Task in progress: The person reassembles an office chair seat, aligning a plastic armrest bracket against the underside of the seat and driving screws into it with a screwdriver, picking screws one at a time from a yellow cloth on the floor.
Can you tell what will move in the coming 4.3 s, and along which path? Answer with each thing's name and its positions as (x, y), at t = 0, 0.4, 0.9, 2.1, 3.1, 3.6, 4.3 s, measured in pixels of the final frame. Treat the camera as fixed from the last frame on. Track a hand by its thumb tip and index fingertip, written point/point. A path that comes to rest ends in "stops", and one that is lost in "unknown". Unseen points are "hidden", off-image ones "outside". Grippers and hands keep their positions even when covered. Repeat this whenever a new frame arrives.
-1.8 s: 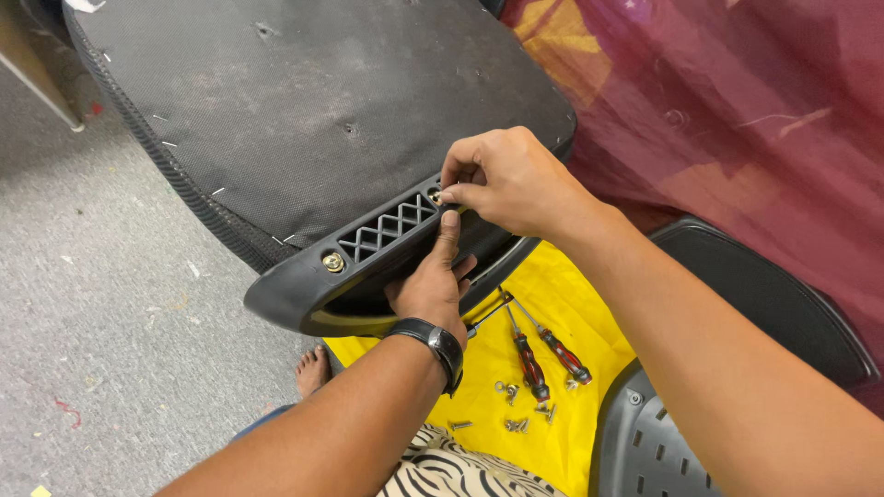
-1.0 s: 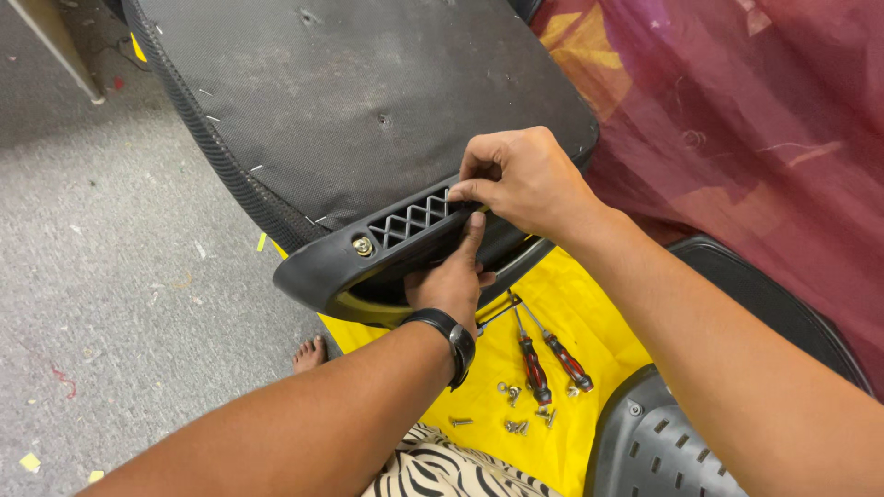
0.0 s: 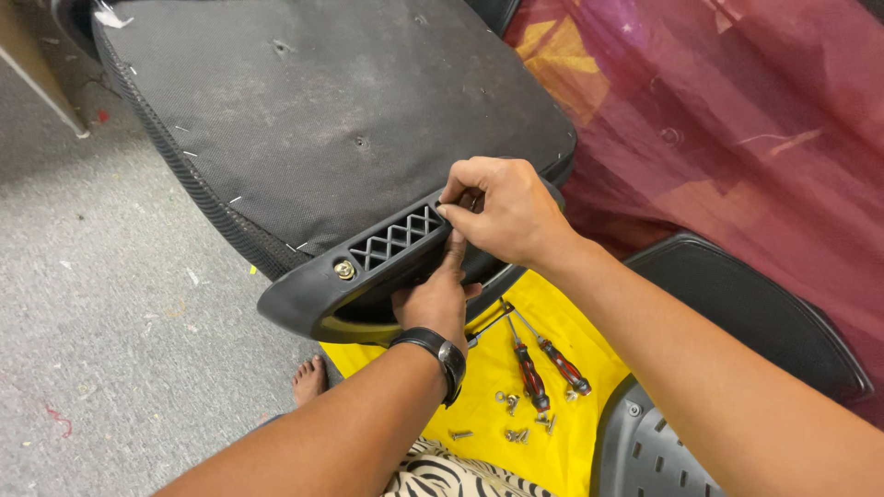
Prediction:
left hand: (462, 231)/(439, 259) (464, 231)/(445, 254) (464, 234)/(445, 256) (465, 239)/(451, 258) (468, 235)/(451, 265) (466, 237)/(447, 260) (470, 235)/(460, 268)

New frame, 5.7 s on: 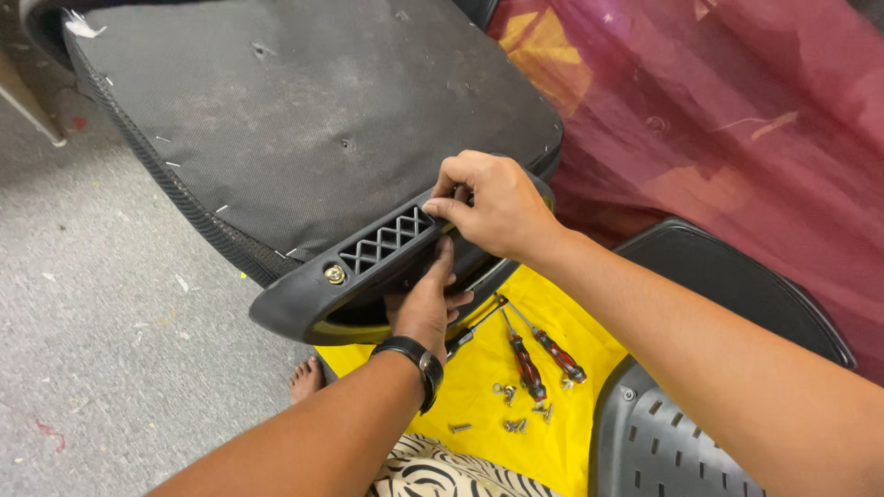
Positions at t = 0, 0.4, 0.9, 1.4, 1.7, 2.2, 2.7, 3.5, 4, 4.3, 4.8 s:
left hand: (453, 243)/(446, 263) (442, 237)/(435, 249) (445, 242)/(432, 247) (449, 244)/(438, 251) (451, 243)/(439, 253) (452, 240)/(443, 250) (455, 178)/(438, 172) (442, 207)/(434, 197) (434, 217)/(435, 216) (449, 208)/(437, 197) (444, 214)/(428, 196)
right hand: (430, 209)/(444, 200) (412, 219)/(440, 207) (427, 216)/(430, 207) (501, 191)/(487, 220) (501, 190)/(469, 201) (501, 181)/(462, 202) (505, 192)/(472, 215) (497, 183)/(465, 204) stops

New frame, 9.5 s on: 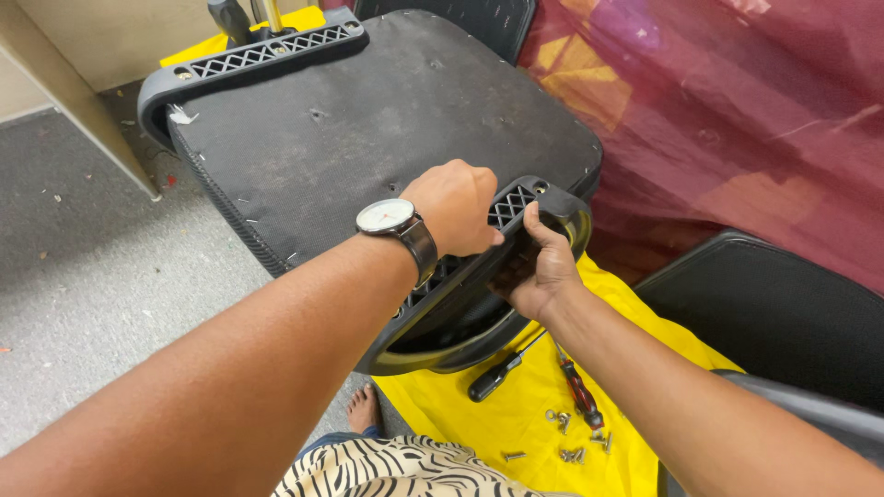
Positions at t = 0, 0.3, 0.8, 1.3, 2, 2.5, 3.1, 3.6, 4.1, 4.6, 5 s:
left hand: (491, 237)/(481, 207) (490, 220)/(494, 214) (491, 233)/(495, 210) (492, 233)/(469, 217) (478, 241)/(476, 217) (488, 235)/(481, 217) (488, 223)/(489, 216) (487, 227)/(486, 210) (493, 232)/(474, 207) (479, 242)/(444, 214) (487, 230)/(459, 207)
right hand: (536, 200)/(500, 222) (534, 200)/(499, 224) (535, 202)/(500, 221) (536, 200)/(503, 222) (534, 200)/(504, 223) (538, 200)/(504, 226) (532, 203)/(497, 228) (533, 203)/(499, 228) (535, 199)/(498, 226) (497, 243)/(476, 256) (500, 234)/(479, 246)

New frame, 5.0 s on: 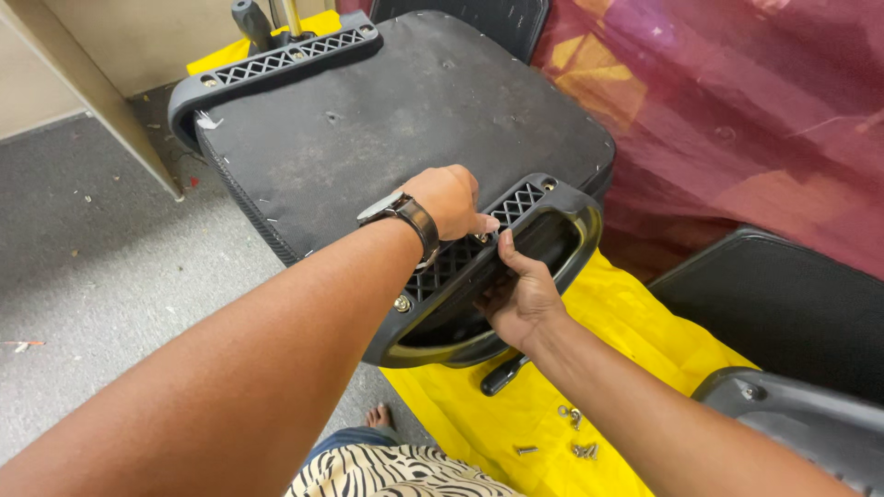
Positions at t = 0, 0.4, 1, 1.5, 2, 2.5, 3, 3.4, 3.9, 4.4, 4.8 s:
black plastic armrest with lattice bracket: (478, 271) (470, 280) (474, 288) (492, 283) (465, 288) (465, 284) stops
left hand: (492, 227)/(464, 205) (492, 239)/(458, 232) (500, 239)/(502, 226) (521, 269)/(521, 250) (475, 329)/(486, 320) (450, 340)/(458, 319) (429, 355)/(439, 325) (443, 362)/(432, 312) stops
right hand: (505, 231)/(485, 243) (504, 236)/(485, 252) (502, 254)/(485, 256) (522, 255)/(521, 264) (487, 236)/(471, 210) (480, 237)/(481, 226) (481, 242)/(481, 233) (477, 245)/(487, 234) (476, 248)/(483, 235) (477, 243)/(495, 237) (475, 248)/(484, 235)

